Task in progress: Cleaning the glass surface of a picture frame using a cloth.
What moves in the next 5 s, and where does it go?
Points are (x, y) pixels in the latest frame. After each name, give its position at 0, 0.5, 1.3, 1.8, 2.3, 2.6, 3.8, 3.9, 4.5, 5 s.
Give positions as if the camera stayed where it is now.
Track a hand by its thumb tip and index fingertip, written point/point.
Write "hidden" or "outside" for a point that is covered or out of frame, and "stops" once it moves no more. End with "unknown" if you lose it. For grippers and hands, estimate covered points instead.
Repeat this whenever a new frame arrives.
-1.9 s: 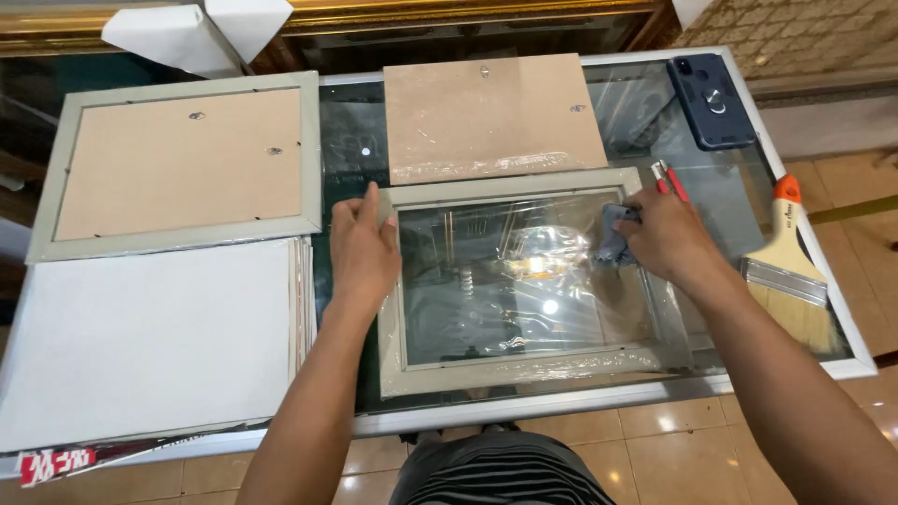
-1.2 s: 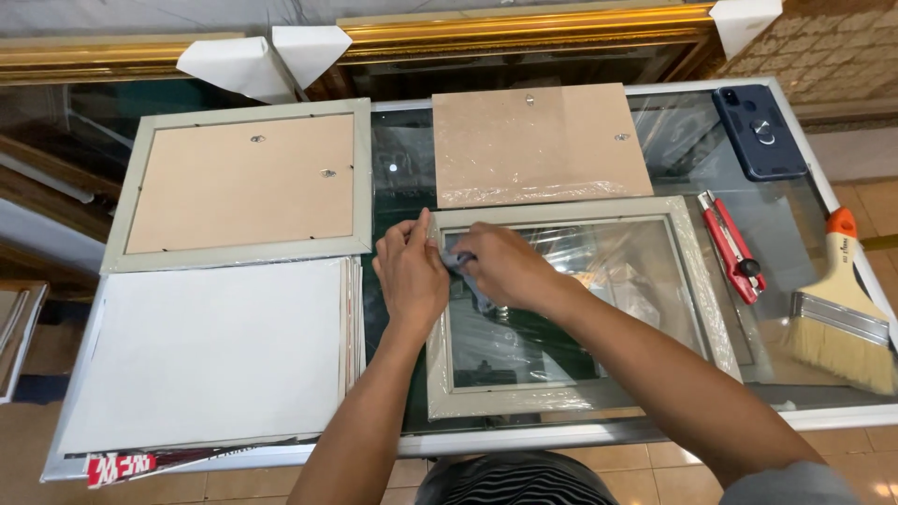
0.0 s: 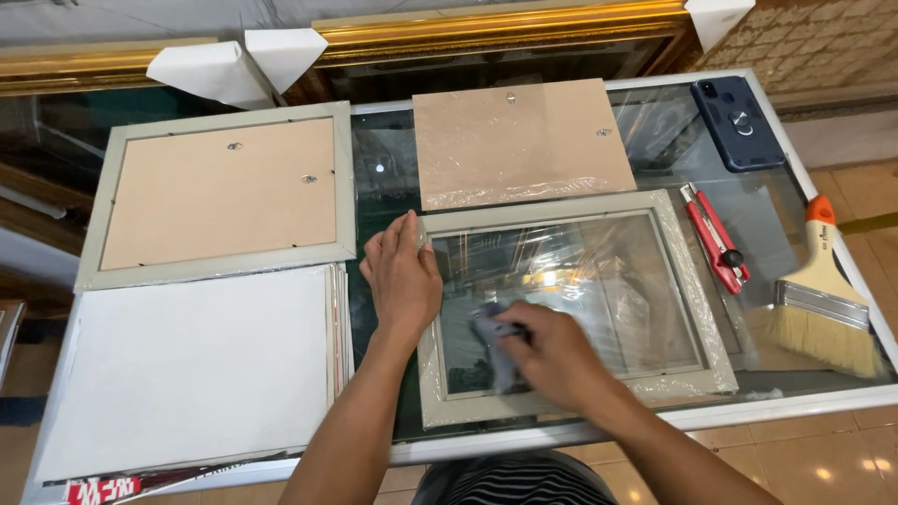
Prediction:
small grey-blue cloth: (497, 344) (518, 342) (470, 314) (573, 290) (610, 249) (515, 249) (532, 241) (594, 233) (650, 317) (540, 307)
right hand: (505, 342)/(491, 332) (529, 358)/(518, 328) (477, 328)/(465, 309) (581, 292)/(581, 266) (617, 254)/(611, 235) (524, 265)/(514, 236) (547, 269)/(537, 243) (601, 270)/(591, 229) (674, 348)/(649, 303) (566, 328)/(539, 301)

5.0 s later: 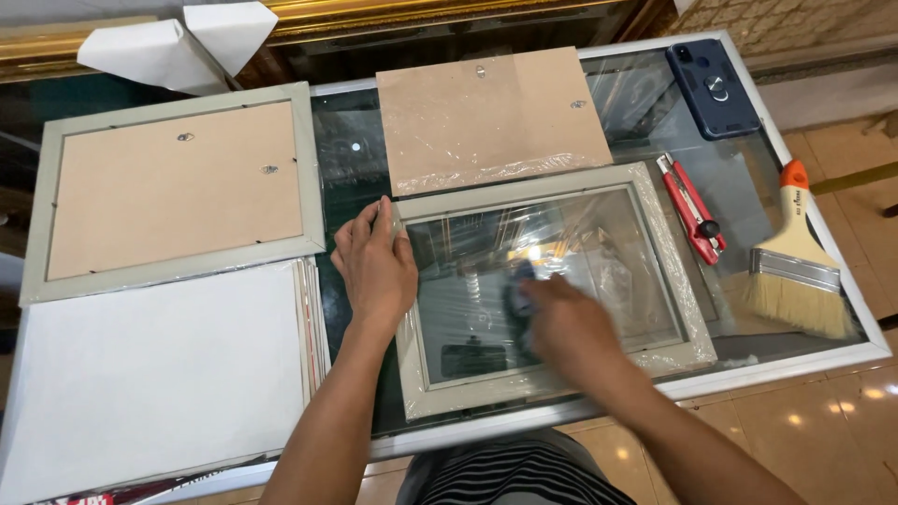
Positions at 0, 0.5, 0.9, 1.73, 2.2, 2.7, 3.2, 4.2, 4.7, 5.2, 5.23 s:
small grey-blue cloth: (522, 295) (432, 268) (625, 216) (458, 369) (484, 281) (441, 244) (467, 219) (583, 201) (633, 194) (640, 196) (640, 196)
left hand: (401, 234)/(387, 199) (402, 235)/(387, 200) (404, 236)/(390, 201) (384, 240)/(383, 204) (490, 279)/(485, 255) (423, 232)/(410, 211) (468, 232)/(454, 224) (582, 209)/(572, 205) (627, 201)/(618, 201) (635, 194)/(628, 194) (635, 196)/(630, 195)
right hand: (548, 315)/(521, 288) (449, 304)/(433, 282) (632, 238)/(626, 217) (496, 369)/(458, 361) (485, 285)/(491, 255) (663, 186)/(676, 170) (653, 194)/(653, 194) (647, 192)/(641, 180) (646, 193)/(643, 180) (653, 193)/(634, 168) (654, 192)/(634, 168)

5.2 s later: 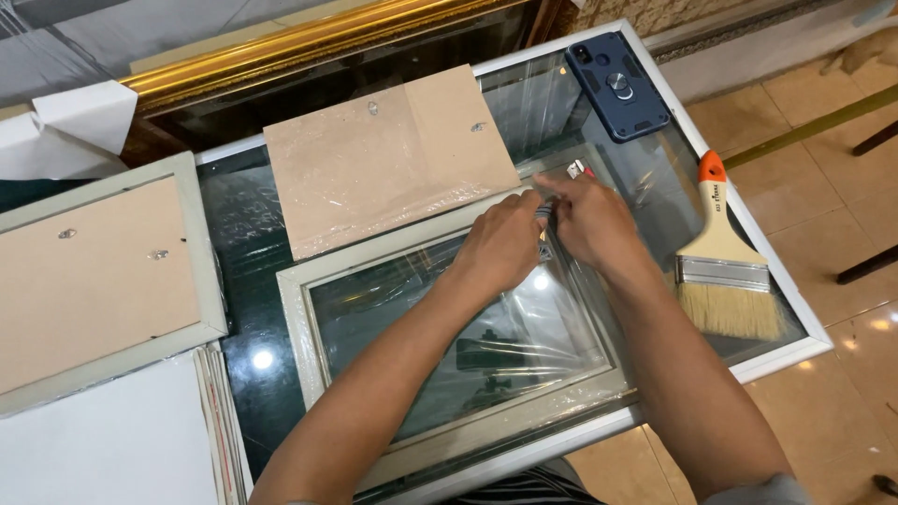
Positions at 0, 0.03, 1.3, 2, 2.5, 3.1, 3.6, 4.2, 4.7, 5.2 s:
small grey-blue cloth: (544, 217) (544, 218) (593, 329) (503, 369) (350, 396) (513, 308) (429, 337) (540, 259) (370, 350) (535, 227)
left hand: (536, 218)/(534, 216) (536, 220)/(536, 216) (587, 337)/(587, 322) (464, 384)/(509, 384) (309, 420)/(353, 401) (354, 317)/(318, 279) (302, 295)/(281, 276) (311, 297)/(284, 269) stops
right hand: (560, 210)/(539, 186) (561, 209)/(538, 186) (553, 212)/(537, 181) (554, 217)/(538, 183) (557, 215)/(542, 180) (533, 324)/(524, 297) (447, 372)/(434, 337) (556, 279)/(545, 243) (380, 354)/(362, 319) (532, 257)/(546, 235)

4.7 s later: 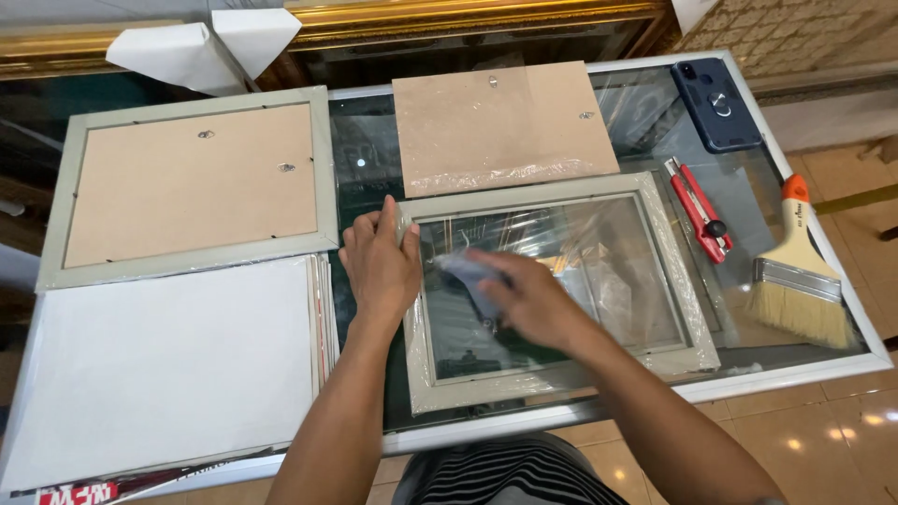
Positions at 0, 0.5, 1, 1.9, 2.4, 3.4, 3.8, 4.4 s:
small grey-blue cloth: (473, 281) (624, 206) (426, 230) (475, 232) (631, 215) (615, 225) (496, 279) (616, 229)
right hand: (485, 283)/(467, 253) (618, 232)/(631, 216) (443, 236)/(424, 229) (496, 250)/(476, 236) (650, 234)/(633, 221) (631, 252)/(620, 236) (519, 304)/(498, 290) (619, 248)/(630, 242)

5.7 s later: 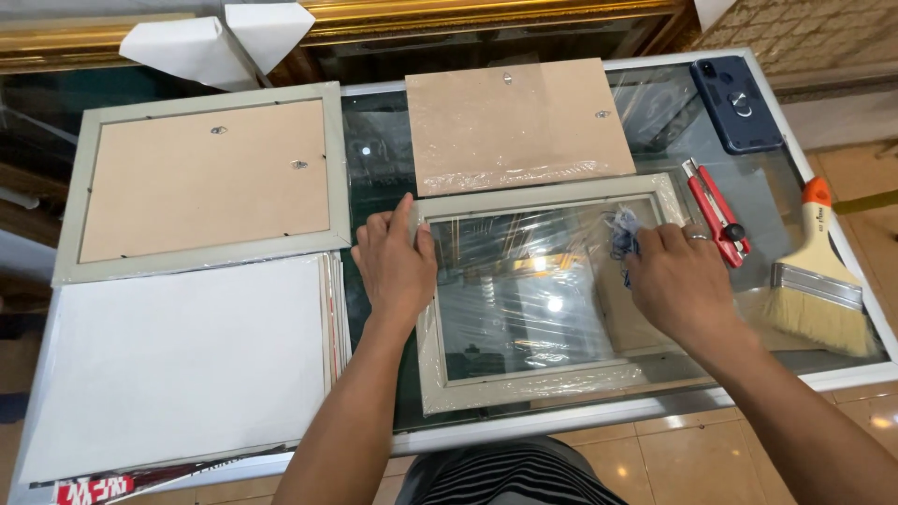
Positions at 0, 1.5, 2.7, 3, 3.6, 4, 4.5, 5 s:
small grey-blue cloth: (624, 234) (508, 237) (516, 257) (494, 252) (503, 265) (493, 261) (436, 233) (523, 275)
left hand: (423, 229)/(410, 200) (509, 261)/(499, 239) (511, 293)/(501, 263) (500, 270)/(489, 275) (513, 287)/(492, 233) (498, 256)/(494, 241) (433, 246)/(426, 236) (511, 234)/(503, 233)
right hand: (632, 259)/(645, 244) (509, 255)/(515, 230) (527, 249)/(522, 250) (523, 248)/(542, 202) (509, 276)/(515, 251) (502, 273)/(508, 254) (670, 199)/(676, 206) (661, 214)/(665, 188)

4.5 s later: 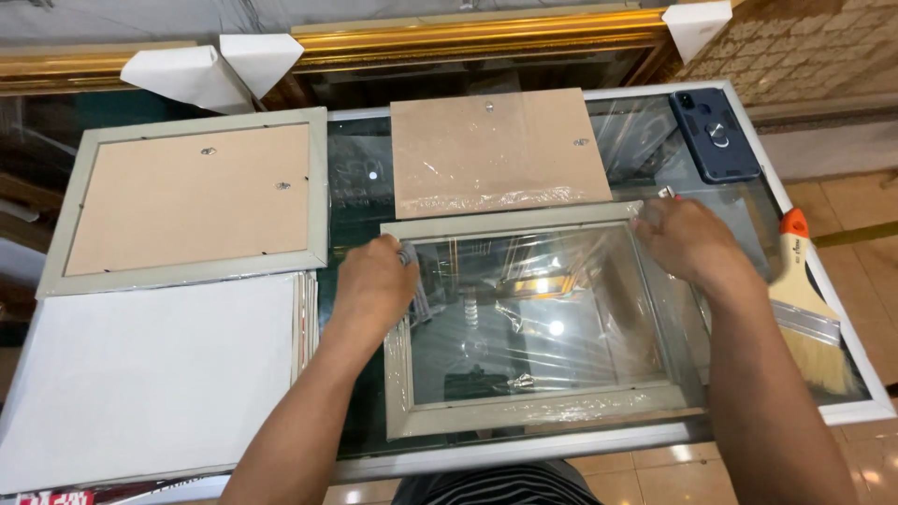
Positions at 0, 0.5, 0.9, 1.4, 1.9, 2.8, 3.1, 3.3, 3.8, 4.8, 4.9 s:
small grey-blue cloth: (407, 258) (493, 300) hidden hidden hidden (564, 391) (447, 372) (464, 333) (539, 345) (510, 298) (470, 325)
left hand: (402, 271)/(397, 261) (480, 260)/(475, 258) (551, 263)/(553, 263) (607, 244)/(610, 245) (627, 280)/(620, 288) (541, 379)/(567, 393) (432, 382)/(463, 372) (469, 338)/(460, 315) (538, 339)/(541, 318) (404, 239)/(404, 232) (405, 239)/(403, 232)
right hand: (639, 225)/(647, 232) (634, 239)/(640, 213) (638, 237)/(642, 216) (636, 240)/(637, 217) (637, 237)/(639, 216) (640, 238)/(641, 217) (642, 240)/(644, 218) (625, 242)/(632, 203) (563, 349)/(540, 310) (514, 322)/(510, 302) (486, 340)/(478, 326)

